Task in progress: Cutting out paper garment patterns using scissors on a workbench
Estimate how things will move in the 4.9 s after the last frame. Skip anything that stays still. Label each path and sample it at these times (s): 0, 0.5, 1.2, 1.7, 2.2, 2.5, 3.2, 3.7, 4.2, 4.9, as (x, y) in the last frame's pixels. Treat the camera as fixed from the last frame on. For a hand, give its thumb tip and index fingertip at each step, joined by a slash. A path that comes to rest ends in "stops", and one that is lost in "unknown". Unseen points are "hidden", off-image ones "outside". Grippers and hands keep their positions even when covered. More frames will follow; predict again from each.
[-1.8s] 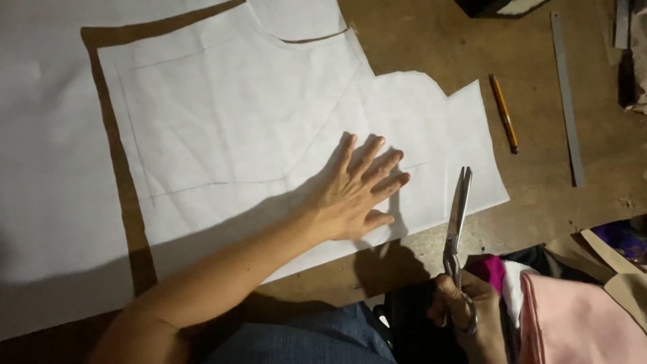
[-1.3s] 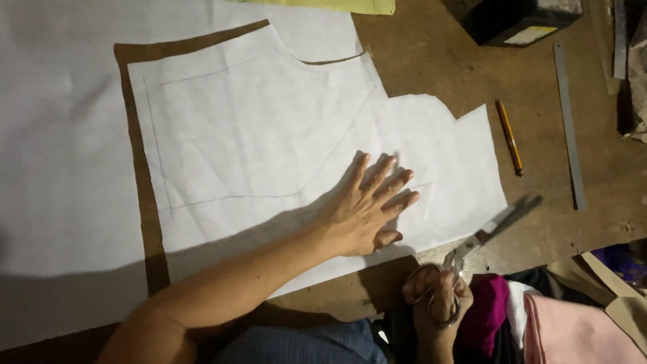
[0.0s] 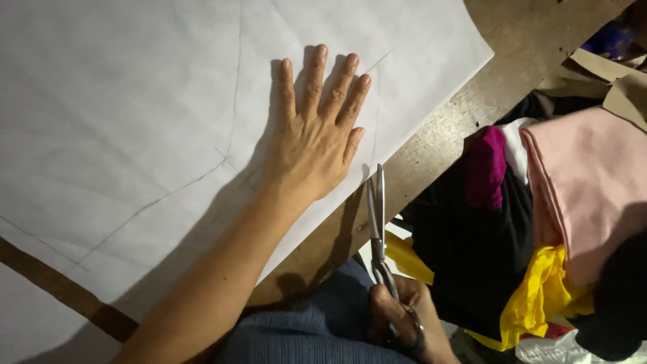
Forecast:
metal scissors: (378, 246) (364, 223) (366, 226) (368, 221) (374, 221) (384, 187) (396, 167) (398, 160) (404, 127) (417, 132)
left hand: (366, 131)/(369, 72) (365, 127)/(366, 69) (365, 125)/(367, 68) (366, 132)/(377, 77) (365, 133)/(377, 78) (367, 128)/(370, 70) (368, 127)/(369, 66) (367, 128)/(369, 67) (367, 126)/(368, 65) (372, 124)/(370, 58)
right hand: (374, 286)/(385, 315) (349, 247)/(341, 291) (351, 249)/(349, 287) (355, 245)/(347, 294) (360, 248)/(361, 287) (376, 218)/(375, 260) (387, 194)/(394, 240) (386, 189)/(404, 219) (399, 150)/(405, 192) (416, 158)/(429, 200)

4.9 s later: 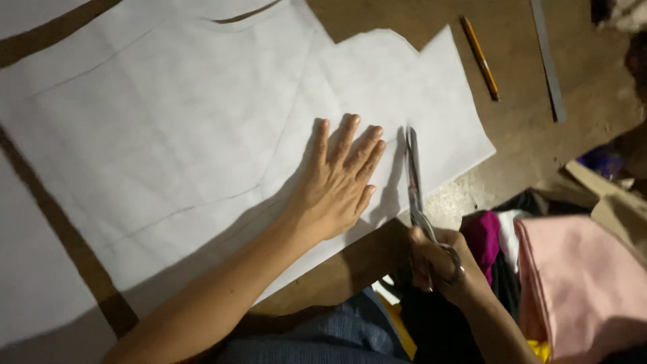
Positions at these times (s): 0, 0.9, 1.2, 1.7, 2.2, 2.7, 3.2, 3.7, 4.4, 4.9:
metal scissors: (417, 207) (514, 155) (484, 113) outside (482, 107) (513, 294) (400, 326) (421, 296) (421, 341) (407, 346)
white garment pattern piece with pencil lines: (256, 147) (256, 147) (261, 151) (289, 145) (321, 124) (336, 148) (345, 138) (345, 138) (345, 138) (334, 134)
left hand: (379, 191)/(387, 138) (270, 129)/(251, 61) (270, 138)/(260, 72) (298, 125)/(245, 67) (321, 160)/(256, 122) (384, 210)/(390, 155) (432, 262)/(458, 228) (434, 252)/(459, 217) (443, 232)/(469, 187) (368, 188)/(368, 134)
right hand: (412, 229)/(418, 270) (482, 175)/(509, 200) (453, 147)/(484, 150) (467, 13)/outside outside (488, 340)/(488, 344) (382, 347)/outside (403, 310)/(393, 328) (411, 356)/outside outside

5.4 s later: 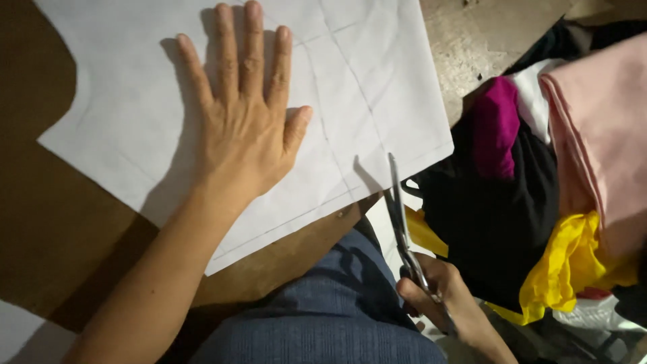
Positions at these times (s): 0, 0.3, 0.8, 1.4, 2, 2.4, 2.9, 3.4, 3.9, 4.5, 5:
metal scissors: (404, 248) (401, 243) (399, 237) (397, 205) (392, 180) (393, 175) (388, 157) (374, 133) (370, 144) (351, 111) (350, 104)
left hand: (314, 106)/(286, 24) (316, 108)/(287, 26) (315, 109)/(286, 27) (314, 112)/(288, 31) (314, 113)/(287, 32) (314, 113)/(287, 32) (314, 115)/(288, 36) (314, 113)/(287, 35) (314, 107)/(283, 38) outside outside
right hand: (396, 281)/(410, 296) (392, 281)/(412, 291) (392, 284)/(424, 291) (397, 252)/(421, 266) (389, 221)/(414, 234) (386, 215)/(415, 233) (381, 201)/(412, 215) (371, 177)/(397, 198) (360, 185)/(395, 203) (342, 148)/(374, 187) (345, 141)/(376, 178)

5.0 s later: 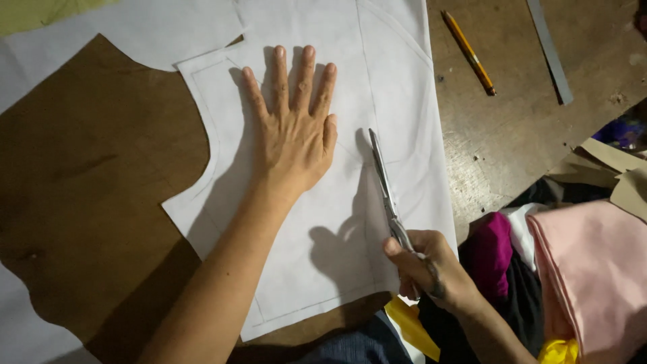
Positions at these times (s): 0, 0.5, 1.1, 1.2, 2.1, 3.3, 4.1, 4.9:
metal scissors: (391, 212) (386, 186) (382, 159) (382, 160) (377, 139) (371, 102) (363, 77) (455, 215)
right hand: (384, 241)/(403, 275) (376, 212)/(399, 248) (369, 183)/(389, 231) (371, 184)/(389, 226) (359, 160)/(387, 200) (346, 114)/(369, 159) (338, 84)/(363, 131) (457, 234)/(453, 280)

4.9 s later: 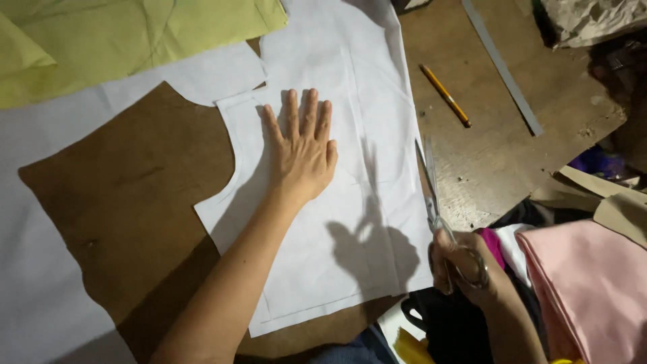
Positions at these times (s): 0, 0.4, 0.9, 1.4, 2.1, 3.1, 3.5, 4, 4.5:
metal scissors: (436, 217) (426, 227) (428, 224) outside (395, 356) (396, 334) (393, 329) (388, 314) (378, 304)
left hand: (335, 141)/(328, 101) (330, 143)/(324, 103) (339, 144)/(335, 130) (350, 260)/(340, 202) stops
right hand: (437, 232)/(439, 278) (440, 229)/(444, 272) (437, 245)/(443, 288) outside outside outside outside (374, 351)/outside (361, 331)/outside

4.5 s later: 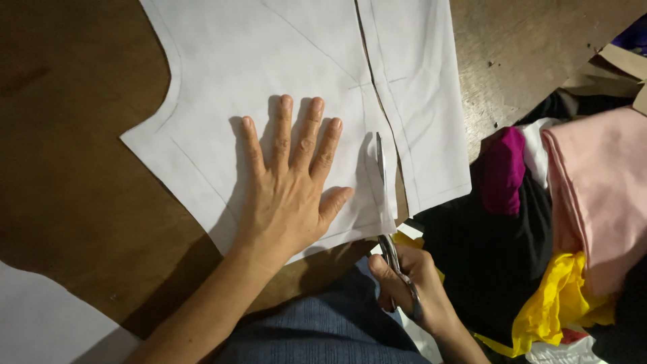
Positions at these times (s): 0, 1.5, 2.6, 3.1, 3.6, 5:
metal scissors: (386, 227) (389, 203) (395, 184) (399, 177) (411, 158) (409, 130)
left hand: (355, 190)/(340, 116) (359, 187)/(344, 111) (360, 187)/(345, 115) (362, 188)/(345, 112) (359, 186)/(342, 112) (302, 76)/(238, 11)
right hand: (369, 258)/(381, 287) (371, 230)/(376, 285) (377, 213)/(396, 245) (385, 202)/(405, 240) (416, 193)/(432, 226) (413, 168)/(446, 179)

